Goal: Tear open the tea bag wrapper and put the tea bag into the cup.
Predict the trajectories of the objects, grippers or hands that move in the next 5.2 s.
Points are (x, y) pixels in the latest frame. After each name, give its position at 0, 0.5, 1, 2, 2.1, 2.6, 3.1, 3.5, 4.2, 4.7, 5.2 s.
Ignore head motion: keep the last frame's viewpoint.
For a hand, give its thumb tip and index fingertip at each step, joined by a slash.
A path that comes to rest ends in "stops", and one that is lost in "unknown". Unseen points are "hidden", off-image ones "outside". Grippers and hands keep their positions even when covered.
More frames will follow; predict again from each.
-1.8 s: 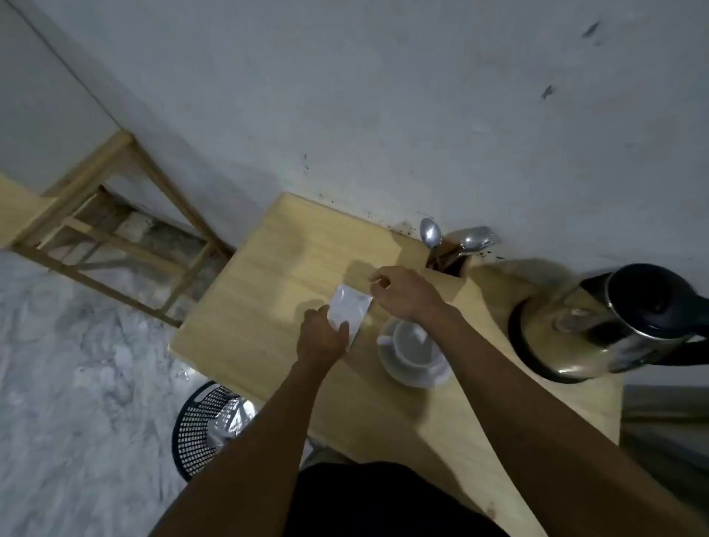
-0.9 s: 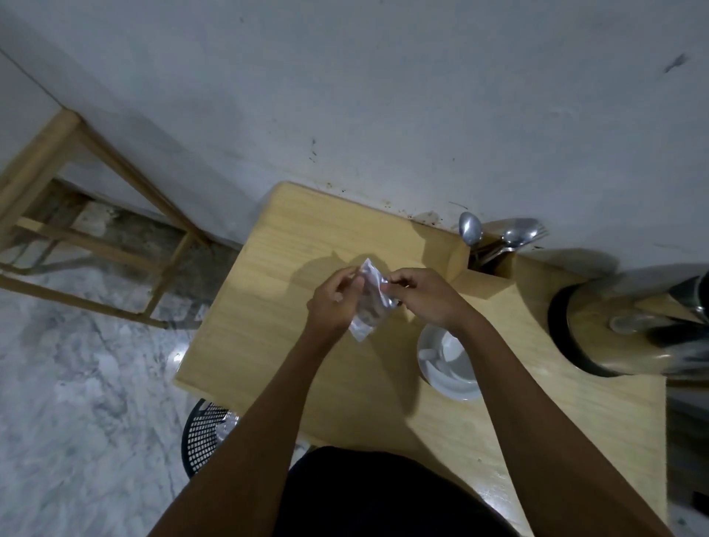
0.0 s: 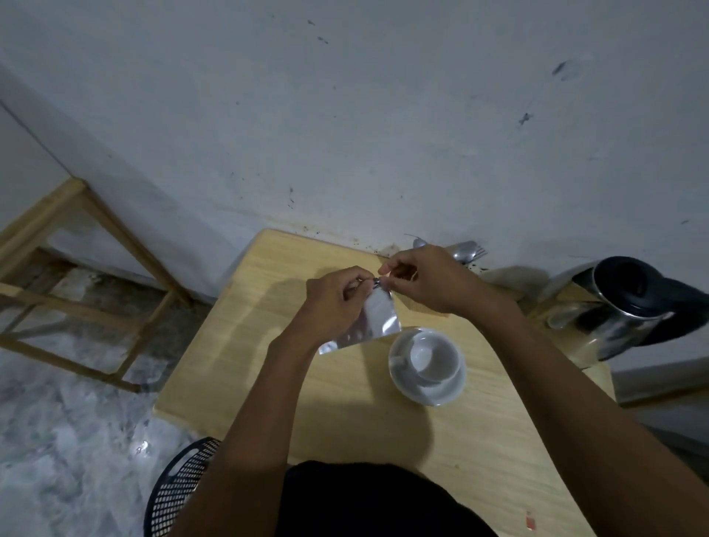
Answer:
silver foil tea sachet: (371, 319) (377, 310) (384, 306) (384, 311) (386, 307) (394, 298) (393, 298) (392, 303) (351, 286) (317, 311) (336, 318)
narrow foil wrapper strip: hidden hidden hidden hidden hidden hidden hidden hidden hidden (344, 343) (326, 347)
left hand: (370, 282)/(376, 286) (372, 270)/(379, 277) (375, 265)/(389, 271) (384, 262)/(398, 272) (386, 257)/(399, 267) (387, 243)/(401, 252) (389, 248)/(404, 259) (388, 244)/(405, 245) (332, 244)/(348, 250) (299, 278)/(312, 283) (320, 285)/(330, 283)
right hand: (381, 281)/(379, 277) (382, 272)/(381, 273) (389, 271)/(385, 273) (393, 268)/(402, 278) (393, 266)/(403, 275) (400, 255)/(403, 257) (399, 248)/(402, 257) (413, 236)/(414, 259) (468, 283)/(462, 291) (353, 318)/(348, 325) (371, 320)/(365, 312)

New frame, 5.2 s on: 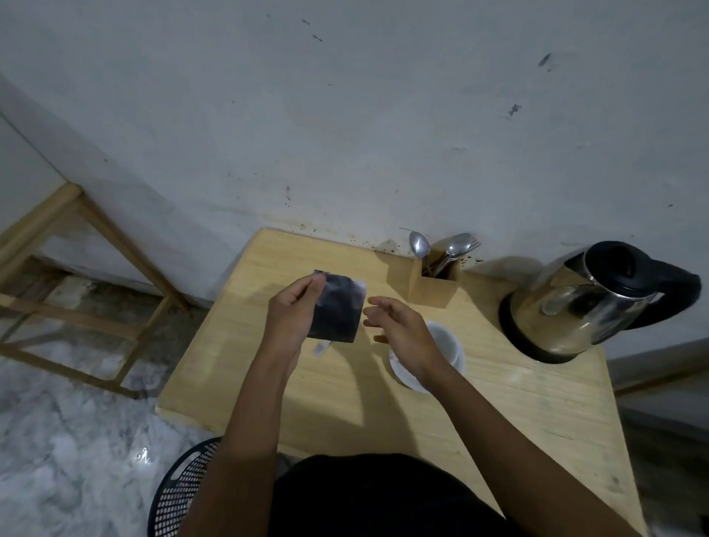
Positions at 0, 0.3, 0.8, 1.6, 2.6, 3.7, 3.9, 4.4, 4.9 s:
silver foil tea sachet: (337, 308) (408, 317) (445, 355) (443, 338) (444, 323) stops
left hand: (320, 276)/(330, 274) (399, 302)/(404, 311) (435, 340)/(425, 355) (417, 332)/(416, 330) (421, 322)/(424, 321) (431, 316)/(435, 313) stops
right hand: (371, 310)/(364, 302) (414, 331)/(412, 345) (443, 401)/(459, 365) (470, 349)/(467, 339) (468, 323)/(469, 321) (465, 328)/(464, 324) (468, 326)/(466, 323) (464, 329)/(461, 328) (463, 330)/(462, 325)

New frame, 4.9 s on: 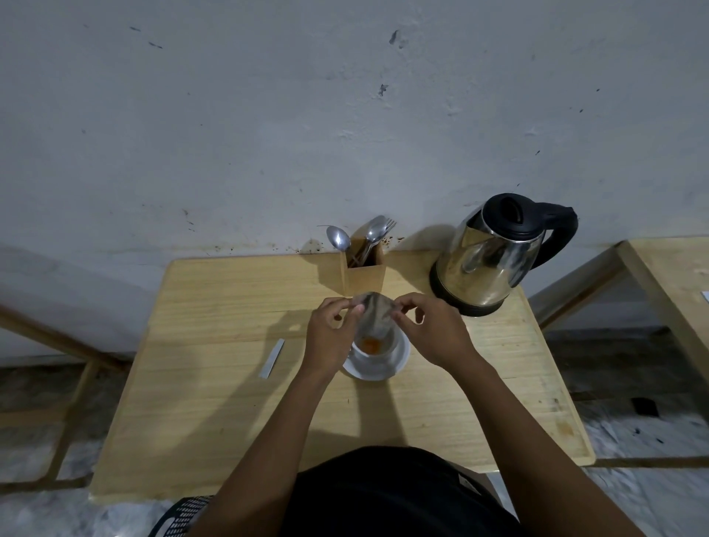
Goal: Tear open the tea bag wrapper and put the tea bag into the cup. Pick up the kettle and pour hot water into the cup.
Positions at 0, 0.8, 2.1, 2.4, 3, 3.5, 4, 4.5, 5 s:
silver foil tea sachet: (376, 314) (378, 313) (317, 324) (295, 345) (297, 337) (297, 347) stops
left hand: (360, 305)/(362, 302) (363, 305)/(364, 305) (313, 328)/(309, 346) (296, 350)/(285, 353) (318, 350)/(312, 340) (352, 337)/(355, 345) (349, 341)/(356, 356) stops
right hand: (394, 311)/(393, 306) (395, 306)/(395, 308) (370, 324)/(365, 319) (389, 327)/(382, 331) (392, 331)/(392, 325) (504, 279)/(495, 283) (550, 206)/(547, 203) (547, 195)/(549, 233) (551, 205)/(572, 228)

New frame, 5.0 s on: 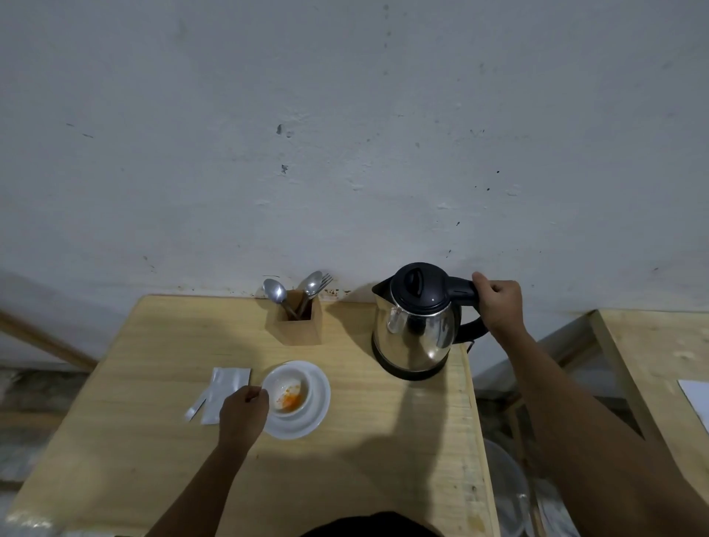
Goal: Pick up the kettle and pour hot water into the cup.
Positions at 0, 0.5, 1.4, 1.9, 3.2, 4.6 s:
steel electric kettle with black handle: (415, 321) (399, 311) (350, 367) (354, 354) (372, 345) (365, 343)
left hand: (261, 397)/(263, 413) (265, 392)/(269, 403) stops
right hand: (473, 277)/(485, 305) (440, 249)/(467, 282) (276, 330)/(328, 308) (269, 328)/(311, 297) (274, 324)/(316, 287) (276, 316)/(328, 286)

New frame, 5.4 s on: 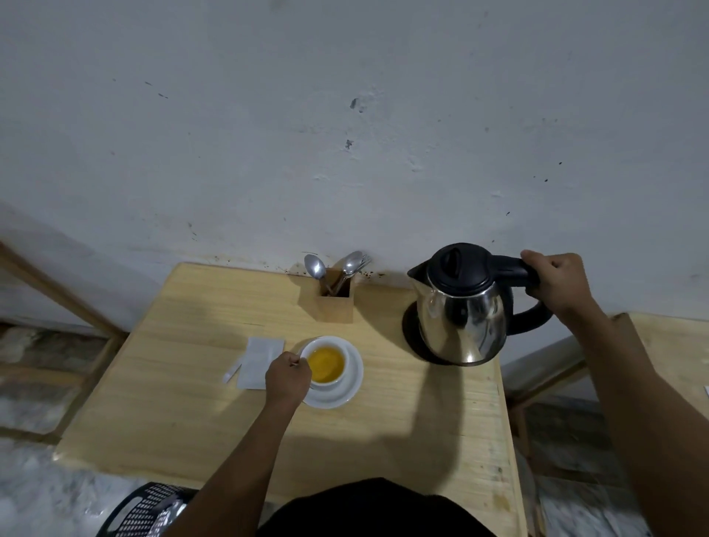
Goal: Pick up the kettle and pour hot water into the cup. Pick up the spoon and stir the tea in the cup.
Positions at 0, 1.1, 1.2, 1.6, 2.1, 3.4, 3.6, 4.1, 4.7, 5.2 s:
metal spoon: (318, 270) (318, 270) (318, 270) (318, 270) (319, 271) (354, 349) (342, 373) (336, 377) (325, 369) (329, 369)
right hand: (519, 255)/(541, 285) (533, 259)/(523, 287) (535, 263)/(514, 276) (411, 278)/(412, 282) (330, 282)/(329, 290) (352, 352)/(347, 356) (350, 381)/(346, 374) (344, 374)/(340, 367) (331, 354)/(342, 352) (335, 351)/(346, 346)

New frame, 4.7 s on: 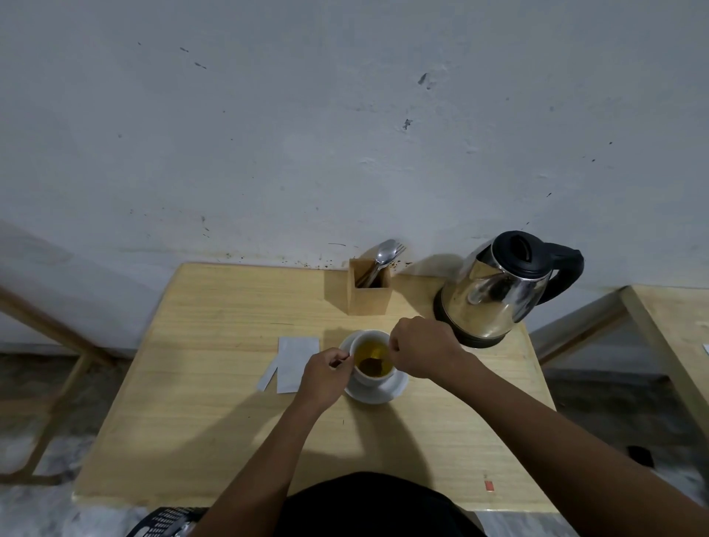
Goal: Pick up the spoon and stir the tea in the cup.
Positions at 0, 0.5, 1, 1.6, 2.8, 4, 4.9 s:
metal spoon: (382, 363) (387, 363) (388, 359) (389, 359) (406, 364) (407, 359) (437, 368)
right hand: (392, 346)/(399, 344) (394, 343)/(404, 337) (392, 343)/(405, 337) (400, 344)/(404, 349) (424, 393)/(419, 381) (426, 383)/(419, 375) (450, 393)/(442, 394)

